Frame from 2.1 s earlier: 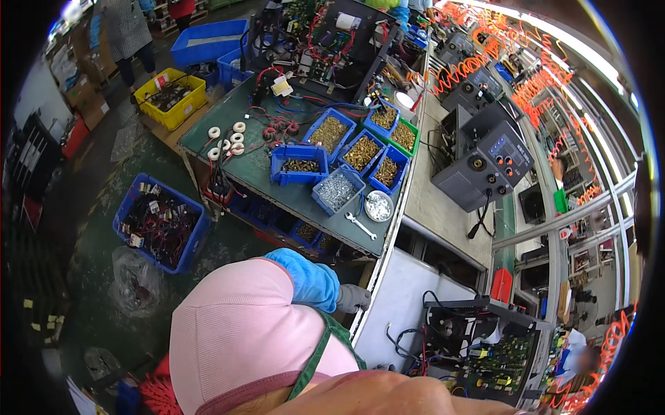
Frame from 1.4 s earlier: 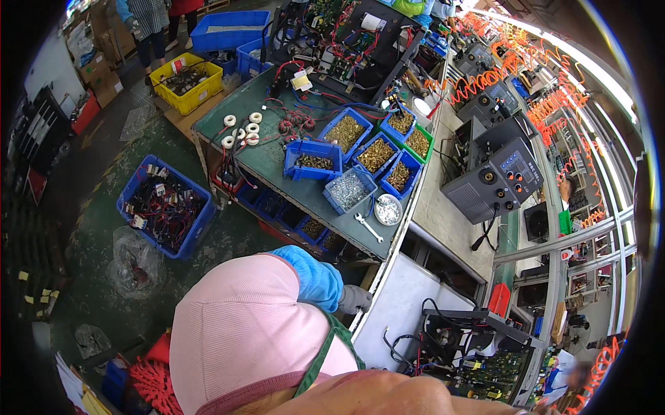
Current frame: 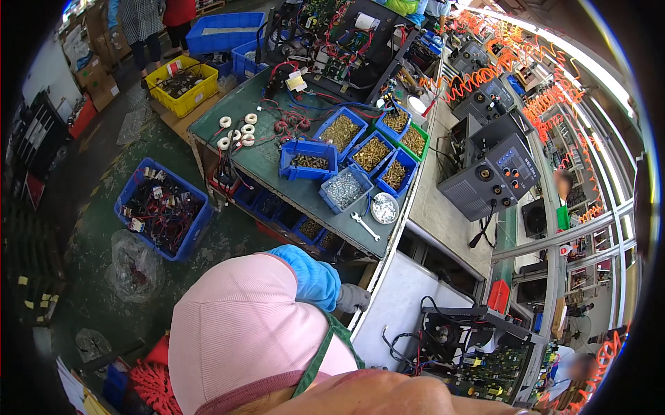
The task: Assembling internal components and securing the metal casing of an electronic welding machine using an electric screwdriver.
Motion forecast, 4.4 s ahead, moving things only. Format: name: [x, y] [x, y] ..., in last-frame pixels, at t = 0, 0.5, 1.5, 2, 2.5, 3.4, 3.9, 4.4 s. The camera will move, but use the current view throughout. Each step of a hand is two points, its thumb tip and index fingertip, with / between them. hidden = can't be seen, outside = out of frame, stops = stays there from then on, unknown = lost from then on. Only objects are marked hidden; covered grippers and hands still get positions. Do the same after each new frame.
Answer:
left hand: [354, 310]/[362, 310] [355, 309]/[362, 310] [356, 309]/[363, 310] [353, 308]/[361, 310] [352, 307]/[359, 309] [351, 304]/[358, 304] [266, 265]/[268, 260] [225, 251]/[224, 250]

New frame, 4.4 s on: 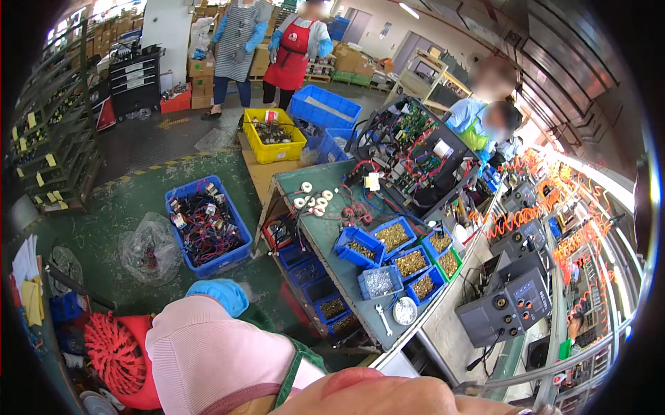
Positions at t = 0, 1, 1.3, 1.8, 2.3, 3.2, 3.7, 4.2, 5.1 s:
left hand: [251, 287]/[250, 287] [262, 311]/[262, 308] [275, 317]/[276, 317] [260, 310]/[260, 310] [329, 333]/[332, 335] [373, 395]/[377, 396] stops
right hand: [476, 397]/[474, 394] [369, 394]/[368, 392] [369, 396]/[369, 394] [366, 389]/[365, 387] [325, 410]/[323, 410] outside stops

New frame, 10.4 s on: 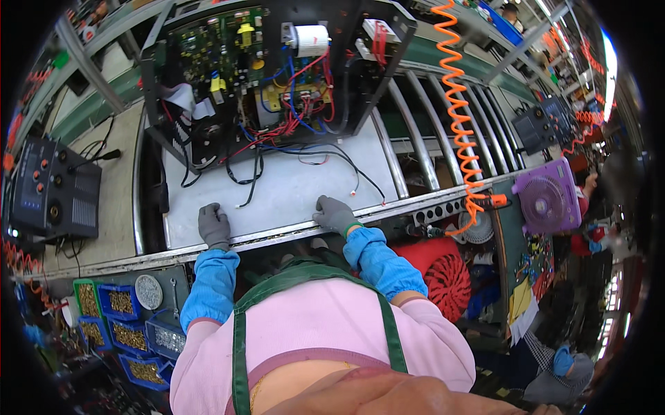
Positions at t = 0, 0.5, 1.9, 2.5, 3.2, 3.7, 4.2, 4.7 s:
grey welding machine with exposed circuit boards: [272, 78] [272, 78] [274, 71] [271, 72] [268, 101] [272, 111] [263, 95] [326, 72]
white pallet board: [275, 182] [275, 182] [288, 173] [287, 172] [286, 181] [291, 185] [295, 181] [345, 170]
orange coiled air hose: [457, 109] [457, 109] [457, 109] [534, 108] [543, 125] [534, 152] [481, 234] [450, 108]
left hand: [219, 210]/[217, 207] [218, 210]/[217, 206] [179, 161]/[158, 149] [183, 161]/[162, 148] [189, 169]/[176, 142] [188, 181]/[183, 143] [185, 187]/[181, 145] [251, 179]/[263, 160]
right hand: [316, 217]/[321, 209] [318, 217]/[322, 207] [462, 117]/[458, 107] [529, 167]/[534, 132] [503, 205]/[522, 151] [428, 253]/[467, 187] [284, 313]/[310, 251] [320, 202]/[352, 172]

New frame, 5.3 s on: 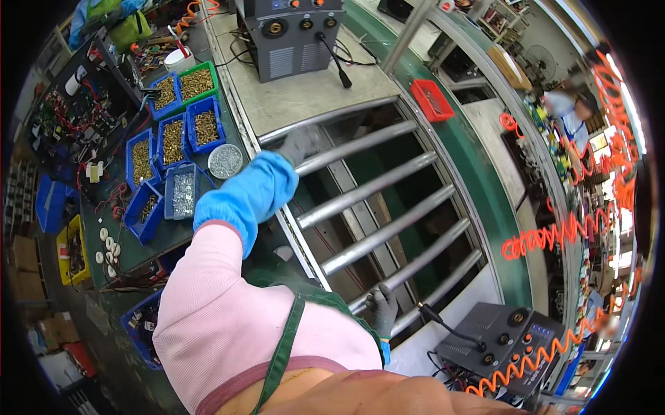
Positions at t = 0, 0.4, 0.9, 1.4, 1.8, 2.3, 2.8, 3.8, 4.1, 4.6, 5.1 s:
grey welding machine with wire spool holder: [291, 31] [287, 20] [291, 10] [360, 62] [415, 109] [454, 177] [499, 292] [509, 307] [509, 311] [512, 319] [509, 314]
worn beige pallet board: [306, 83] [315, 89] [287, 73] [331, 111] [358, 147] [375, 187] [405, 245] [410, 255] stops
short black cable with plug: [445, 326] [445, 326] [445, 326] [445, 326] [444, 338] [442, 345] [442, 349] stops
left hand: [319, 142]/[322, 140] [279, 57]/[266, 47] [252, 38]/[253, 36] [292, 62]/[291, 48] [303, 84]/[302, 68] [322, 132]/[313, 111] [366, 195]/[354, 164] [375, 208]/[365, 168] stops
right hand: [381, 296]/[382, 290] [357, 296]/[362, 292] [354, 302]/[360, 298] [387, 328]/[394, 324] [421, 322]/[432, 324] [415, 339]/[416, 337] [406, 366]/[412, 359] [401, 360]/[410, 357] stops

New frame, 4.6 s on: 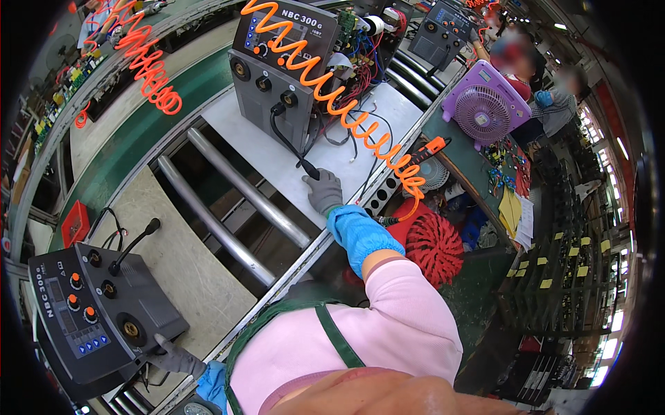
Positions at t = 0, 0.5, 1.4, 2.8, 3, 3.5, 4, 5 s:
grey welding machine with wire spool holder: [104, 316] [104, 317] [106, 316] [97, 317] [101, 317] [101, 305] [106, 261] [109, 339]
worn beige pallet board: [171, 280] [172, 280] [171, 277] [172, 336] [174, 370] [179, 393] stops
short black cable with plug: [288, 144] [288, 144] [289, 144] [264, 153] stops
left hand: [153, 334]/[137, 350] [153, 334]/[136, 350] [157, 334]/[137, 345] [183, 320]/[162, 326] [188, 316]/[169, 317] [187, 318]/[161, 323] [123, 364]/[114, 379] [108, 360]/[108, 363]
right hand: [311, 192]/[305, 179] [310, 191]/[305, 178] [312, 191]/[305, 178] [73, 212]/[78, 210] [79, 206]/[86, 211] [80, 201]/[85, 217] [99, 197]/[101, 206] unknown

